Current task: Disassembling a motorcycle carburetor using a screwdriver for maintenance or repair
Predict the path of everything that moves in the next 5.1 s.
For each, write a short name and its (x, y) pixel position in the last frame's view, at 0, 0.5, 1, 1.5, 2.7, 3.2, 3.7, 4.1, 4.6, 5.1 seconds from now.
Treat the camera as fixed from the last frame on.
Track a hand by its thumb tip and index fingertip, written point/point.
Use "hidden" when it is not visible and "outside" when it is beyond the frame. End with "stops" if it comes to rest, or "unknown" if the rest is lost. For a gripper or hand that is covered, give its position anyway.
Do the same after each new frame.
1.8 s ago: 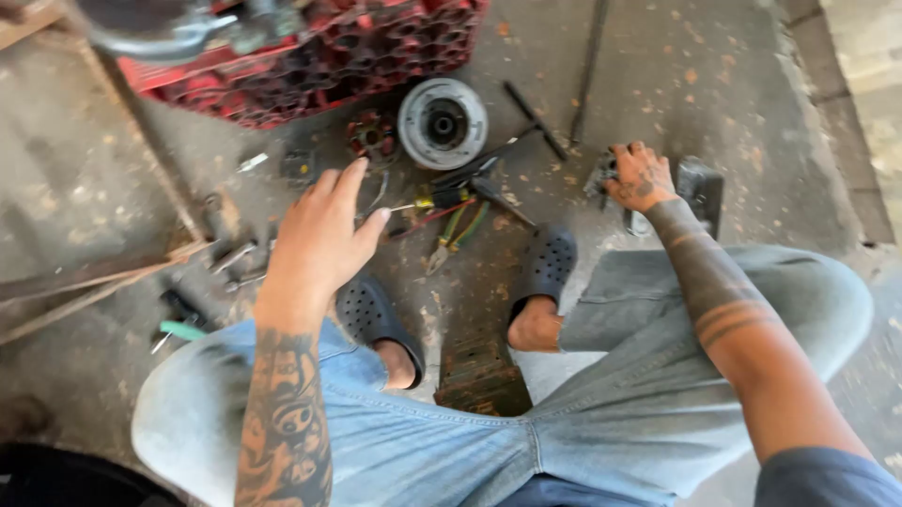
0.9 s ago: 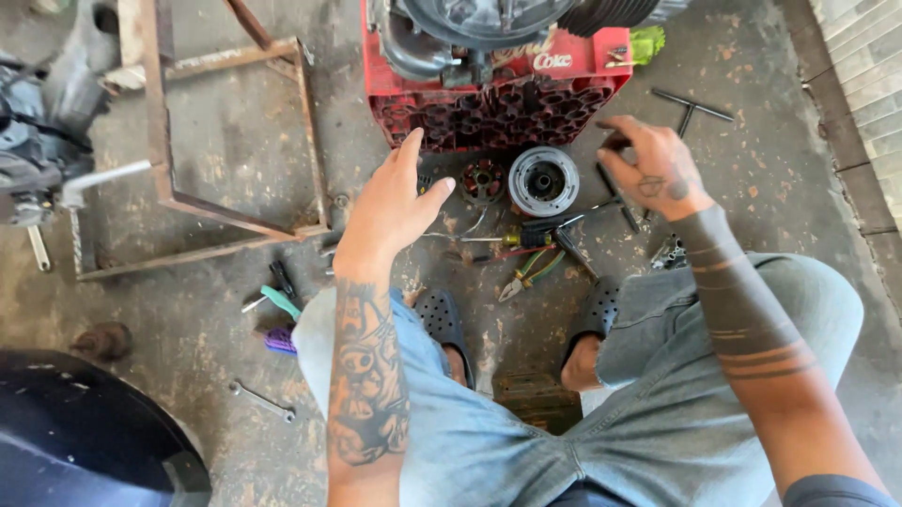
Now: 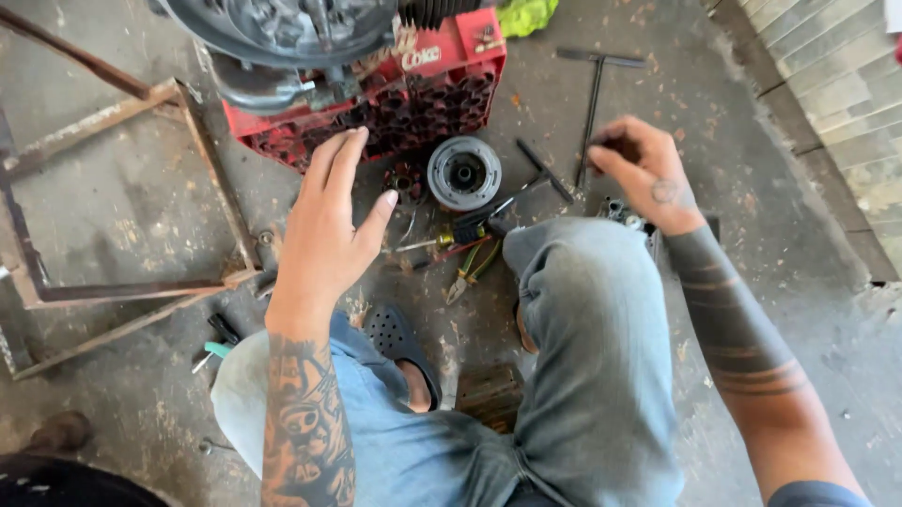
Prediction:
grey metal carburetor: (620, 215) (620, 215) (620, 215) (620, 215) (620, 215) (627, 226) (616, 219) (530, 223) (426, 283) (321, 265)
left hand: (386, 200)/(361, 133) (352, 179)/(339, 156) (342, 250)/(328, 250) (430, 255)/(429, 234) (426, 258)/(423, 233) (418, 268)/(414, 240) (430, 258)/(424, 237) (449, 238)/(440, 216) (401, 256)/(431, 241) (278, 262)/(309, 236)
right hand: (599, 156)/(595, 147) (475, 133)/(465, 106) (613, 179)/(609, 169) (697, 251)/(693, 241) (643, 251)/(654, 239) (634, 246)/(649, 231) (617, 232)/(623, 212) (546, 229)/(535, 193) (455, 288)/(430, 238) (521, 159)/(512, 157)

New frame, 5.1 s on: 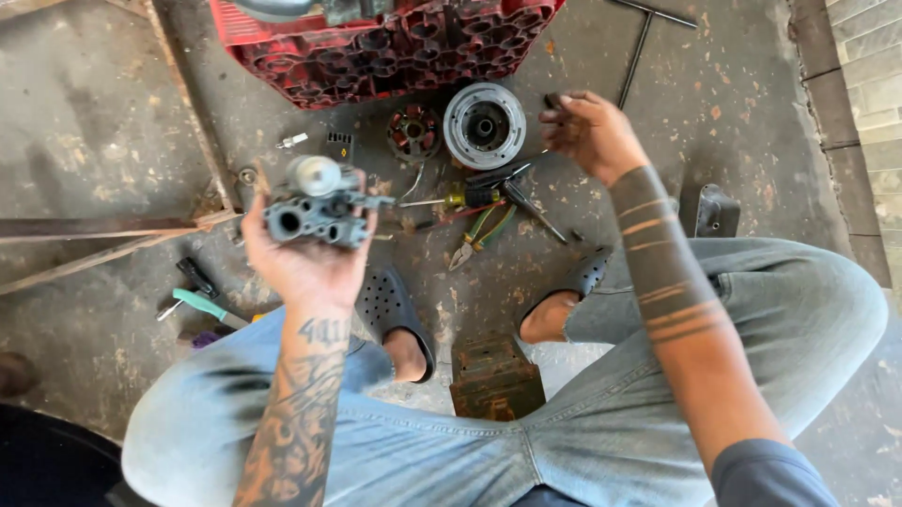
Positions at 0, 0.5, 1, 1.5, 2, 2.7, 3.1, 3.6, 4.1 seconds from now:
grey metal carburetor: (318, 206) (327, 228) (320, 229) (330, 223) (331, 218) (342, 228) (356, 232) (415, 218) (457, 239)
left hand: (261, 195)/(300, 163) (262, 197)/(306, 188) (259, 201)/(299, 194) (268, 193)/(300, 195) (270, 189)/(298, 197) (286, 217)/(318, 200) (301, 220)/(324, 210) (322, 211)/(399, 173) (323, 252)/(423, 188)
right hand: (569, 99)/(556, 95) (480, 167)/(479, 151) (496, 142)/(495, 135) (509, 139)/(507, 127) (504, 147)/(499, 123) outside (538, 1)/outside outside (834, 222)/(774, 163)

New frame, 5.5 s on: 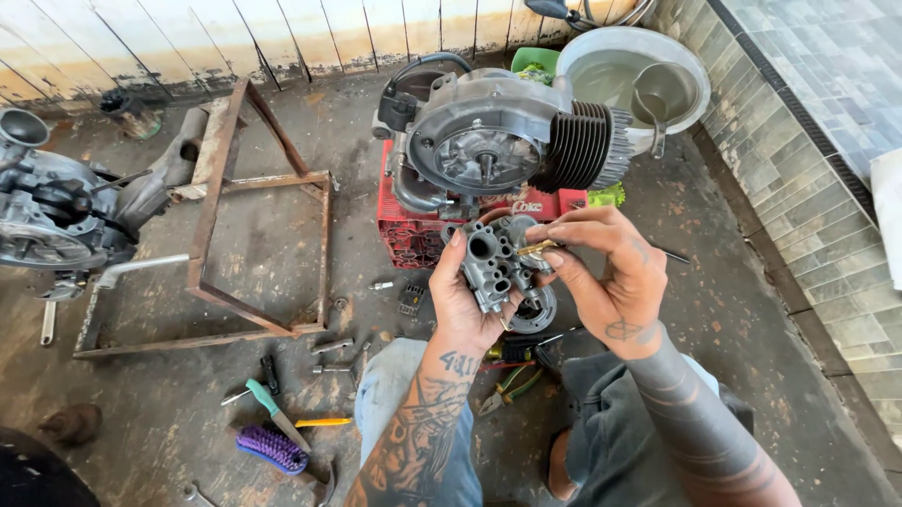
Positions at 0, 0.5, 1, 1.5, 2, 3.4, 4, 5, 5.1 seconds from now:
grey metal carburetor: (493, 261) (495, 258) (492, 258) (490, 258) (490, 259) (491, 263) (491, 263) (483, 257) (471, 256)
small brass jet: (536, 248) (526, 246) (516, 246) (517, 248) hidden hidden hidden hidden hidden
left hand: (454, 231)/(500, 208) (459, 233)/(501, 209) (460, 231)/(492, 206) (459, 235)/(490, 208) (465, 241)/(495, 208) (457, 230)/(490, 230) (462, 232)/(494, 238) (442, 231)/(478, 224) (429, 233)/(463, 226)
right hand: (545, 249)/(551, 230) (530, 246)/(534, 230) (527, 247)/(521, 236) (529, 248)/(521, 241) (526, 247)/(516, 242) (516, 247)/(510, 241) (510, 251)/(512, 242) (525, 236)/(532, 208) (534, 236)/(545, 205)

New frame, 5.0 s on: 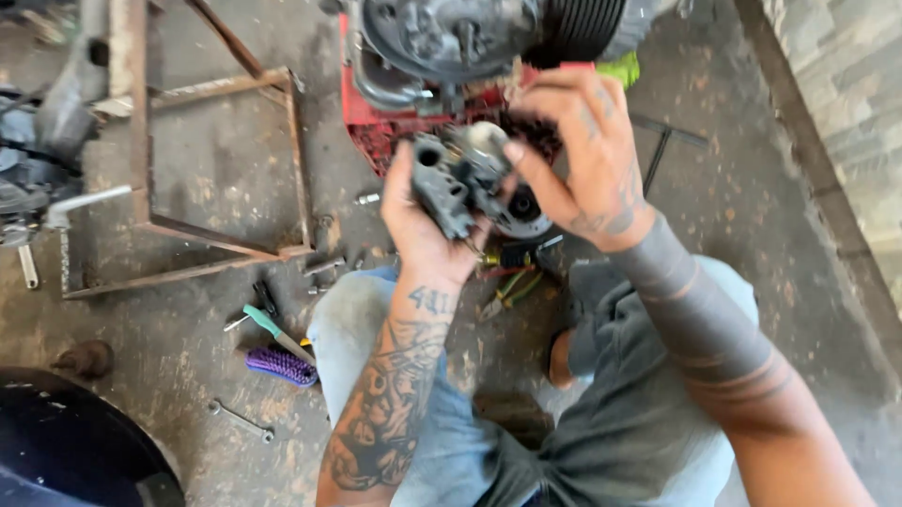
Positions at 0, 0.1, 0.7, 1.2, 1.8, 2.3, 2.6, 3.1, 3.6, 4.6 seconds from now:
grey metal carburetor: (459, 176) (443, 177) (338, 239) (335, 244) (330, 233) (343, 229) (371, 226) (439, 228) (476, 239) (470, 238)
small brass jet: hidden hidden (326, 222) (321, 231) (317, 222) (334, 212) (368, 206) hidden hidden hidden
yellow and black screwdriver: (492, 259) (492, 259) (492, 259) (492, 259) (487, 249) (484, 255) (484, 213) (736, 112) (803, 194) hidden
left hand: (402, 148)/(449, 134) (386, 153)/(430, 138) (281, 222)/(330, 199) (277, 229)/(332, 203) (270, 218)/(324, 192) (280, 212)/(329, 195) (309, 207)/(352, 188) (404, 202)/(438, 185) (444, 212)/(474, 195) (445, 218)/(459, 188)
right hand: (510, 145)/(517, 104) (522, 143)/(534, 98) (591, 221)/(588, 192) (549, 278)/(544, 257) (515, 265)/(512, 257) (516, 271)/(509, 252) (515, 216)/(511, 192) (797, 75)/outside (783, 143)/(889, 13) (778, 160)/outside

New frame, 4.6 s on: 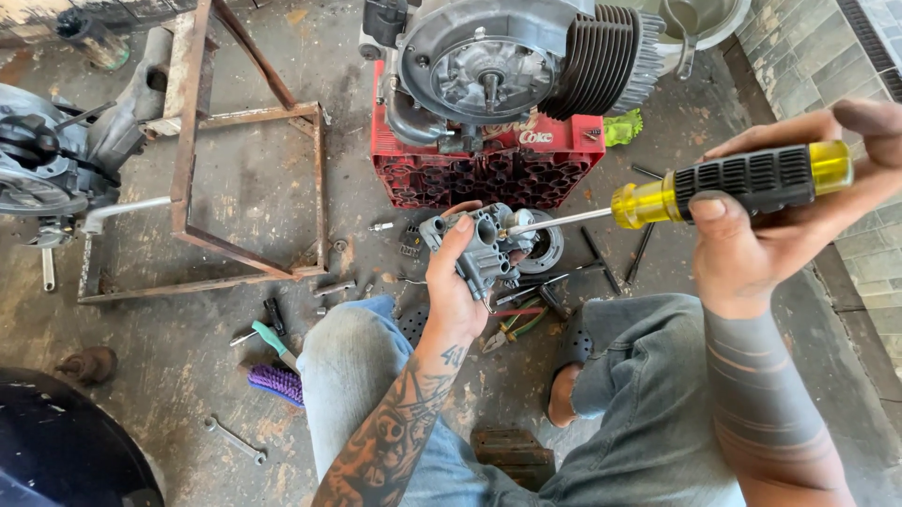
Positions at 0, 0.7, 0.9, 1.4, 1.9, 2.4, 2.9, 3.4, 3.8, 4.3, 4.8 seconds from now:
grey metal carburetor: (481, 245) (476, 247) (473, 246) stops
yellow and black screwdriver: (657, 201) (621, 189) (612, 188) (606, 197) (601, 193) (606, 192) (612, 192) (615, 209) (597, 199) (570, 204) (571, 203)
left hand: (462, 226)/(475, 204) (455, 222)/(482, 214) (450, 219)/(479, 214) (445, 221)/(471, 211) stops
right hand: (707, 185)/(859, 116) (693, 199)/(782, 68) (684, 168)/(810, 64) (668, 180)/(754, 91) (689, 187)/(724, 91) (700, 171)/(744, 72) (700, 168)/(823, 72) (704, 209)/(771, 98) (696, 170)/(774, 74) (727, 224)/(741, 82) (684, 190)/(730, 86)

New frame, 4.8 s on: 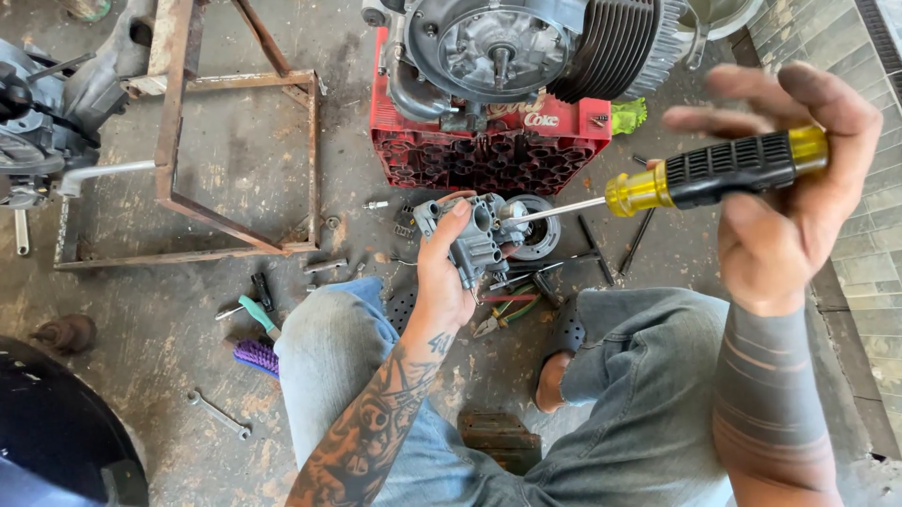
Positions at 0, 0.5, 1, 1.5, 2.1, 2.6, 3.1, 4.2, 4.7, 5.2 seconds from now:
yellow and black screwdriver: (650, 189) (648, 188) (649, 178) (649, 187) (659, 191) (660, 192) (656, 188) (681, 200) stops
right hand: (728, 184)/(799, 71) (732, 168)/(806, 69) (733, 174)/(789, 79) (717, 189)/(795, 94) (713, 187)/(827, 81) (718, 200)/(845, 88) (709, 187)/(811, 95) (742, 213)/(835, 107) (748, 228)/(839, 123) (760, 230)/(829, 131)

